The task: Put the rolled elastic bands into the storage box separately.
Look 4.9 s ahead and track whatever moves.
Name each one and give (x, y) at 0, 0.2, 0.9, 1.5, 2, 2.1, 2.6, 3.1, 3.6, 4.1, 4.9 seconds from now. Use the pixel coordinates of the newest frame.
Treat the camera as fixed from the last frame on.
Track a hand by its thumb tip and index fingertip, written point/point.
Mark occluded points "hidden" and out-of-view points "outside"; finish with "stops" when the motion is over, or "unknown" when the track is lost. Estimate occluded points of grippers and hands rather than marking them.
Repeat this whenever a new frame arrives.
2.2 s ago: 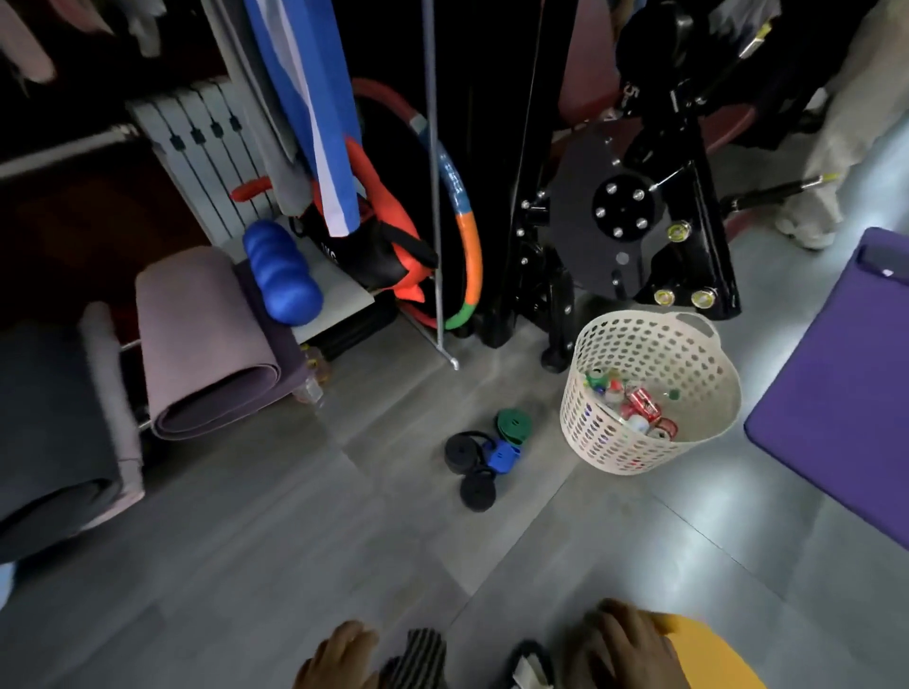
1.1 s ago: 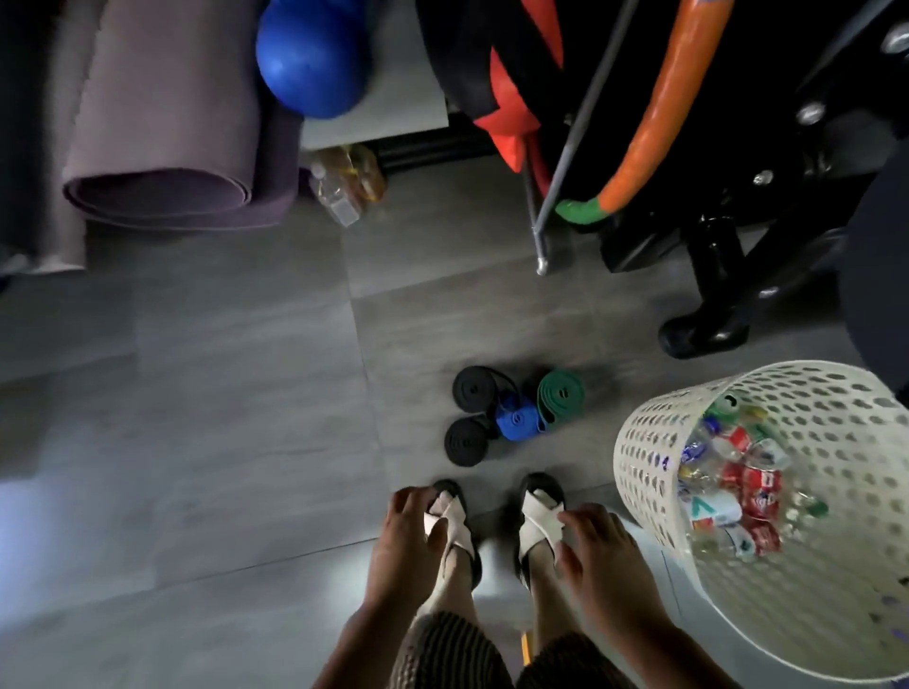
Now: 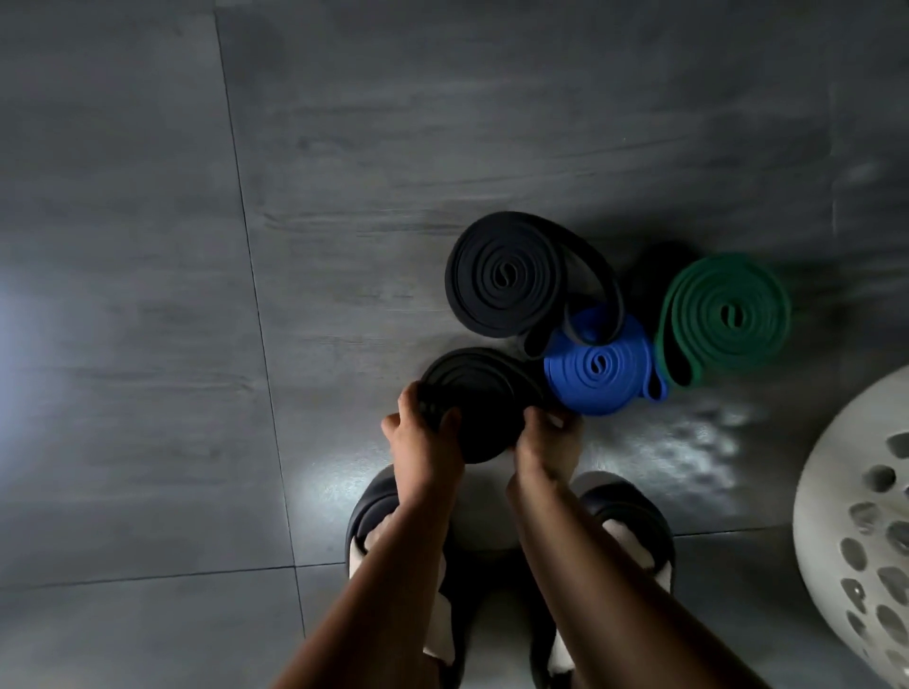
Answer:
black rolled elastic band: (477, 402) (479, 410) (522, 277) (518, 277) (515, 271) (516, 273) (513, 275) (502, 279) (412, 305) hidden hidden
black rolled elastic band: (506, 274) (506, 274) (506, 274) (506, 274) (506, 274) (506, 274) (536, 294) (521, 296) (450, 322) hidden hidden
left hand: (451, 403)/(421, 374) (451, 410)/(421, 376) (502, 257)/(462, 220) (493, 252)/(479, 254) (510, 215)/(476, 223) (507, 215)/(481, 215) (509, 215)/(488, 219) (490, 213)/(472, 228) (357, 244)/(374, 256) unknown
right hand: (535, 408)/(548, 402) (525, 438)/(519, 428) (567, 278)/(592, 301) (577, 264)/(576, 296) (551, 261)/(570, 292) (560, 260)/(579, 276) (599, 238)/(582, 263) (539, 221)/(523, 255) (416, 232)/(414, 238) unknown

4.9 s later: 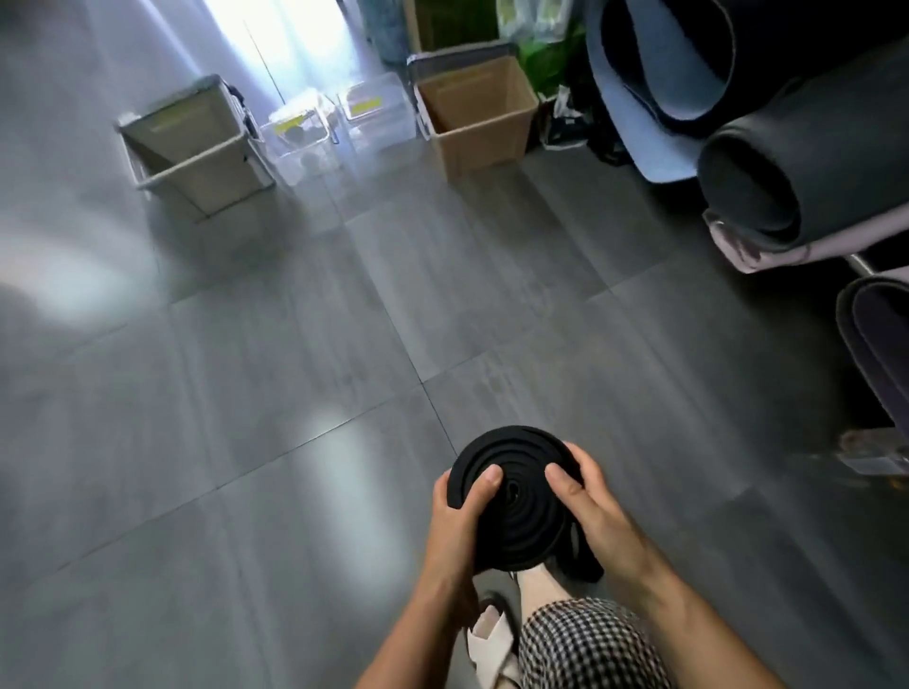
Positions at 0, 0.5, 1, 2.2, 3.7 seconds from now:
black rolled elastic band: (513, 494) (419, 235) (252, 8) (228, 5) (296, 146)
black rolled elastic band: (527, 509) (443, 275) (297, 69) (251, 34) (309, 157)
left hand: (508, 473)/(487, 459) (407, 195)/(399, 237) outside/(251, 42) outside/(225, 34) (292, 144)/(287, 156)
right hand: (540, 461)/(545, 435) (437, 203)/(430, 206) outside (237, 1)/outside (291, 130)/(304, 138)

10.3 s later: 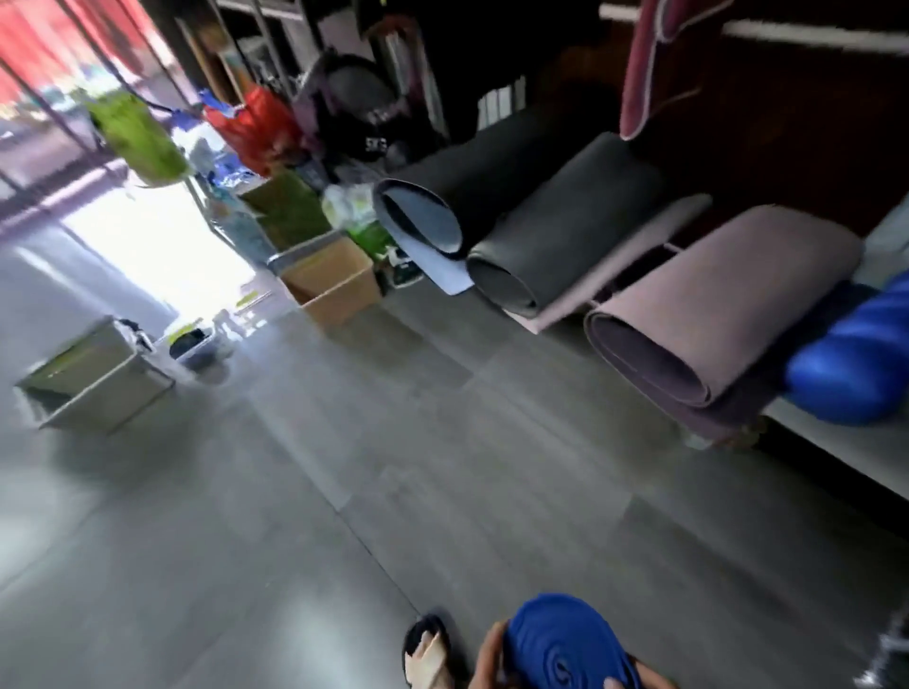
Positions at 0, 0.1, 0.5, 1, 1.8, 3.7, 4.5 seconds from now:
blue rolled elastic band: hidden hidden hidden hidden (177, 205) (332, 290) (329, 288)

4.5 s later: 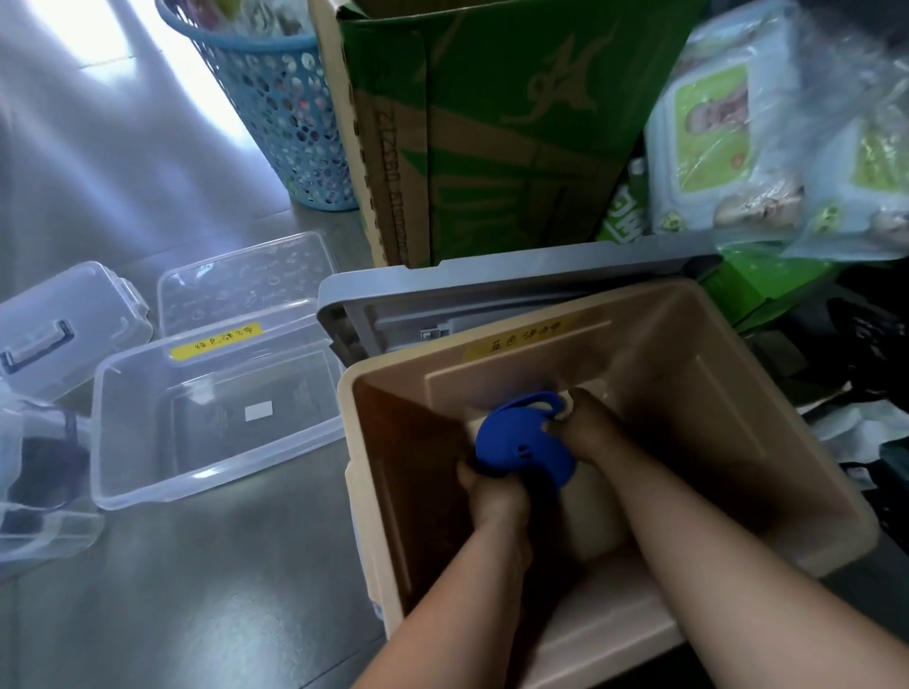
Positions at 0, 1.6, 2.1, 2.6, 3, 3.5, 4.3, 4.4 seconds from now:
blue rolled elastic band: (523, 445) (541, 476) stops

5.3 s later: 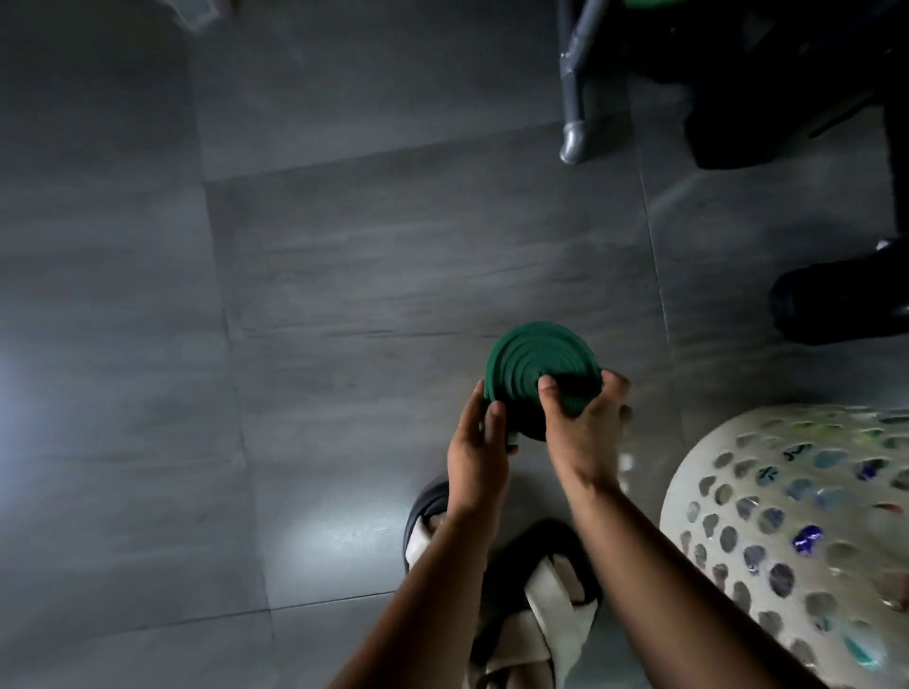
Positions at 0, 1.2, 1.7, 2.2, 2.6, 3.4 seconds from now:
green rolled elastic band: (541, 375) hidden hidden hidden hidden outside

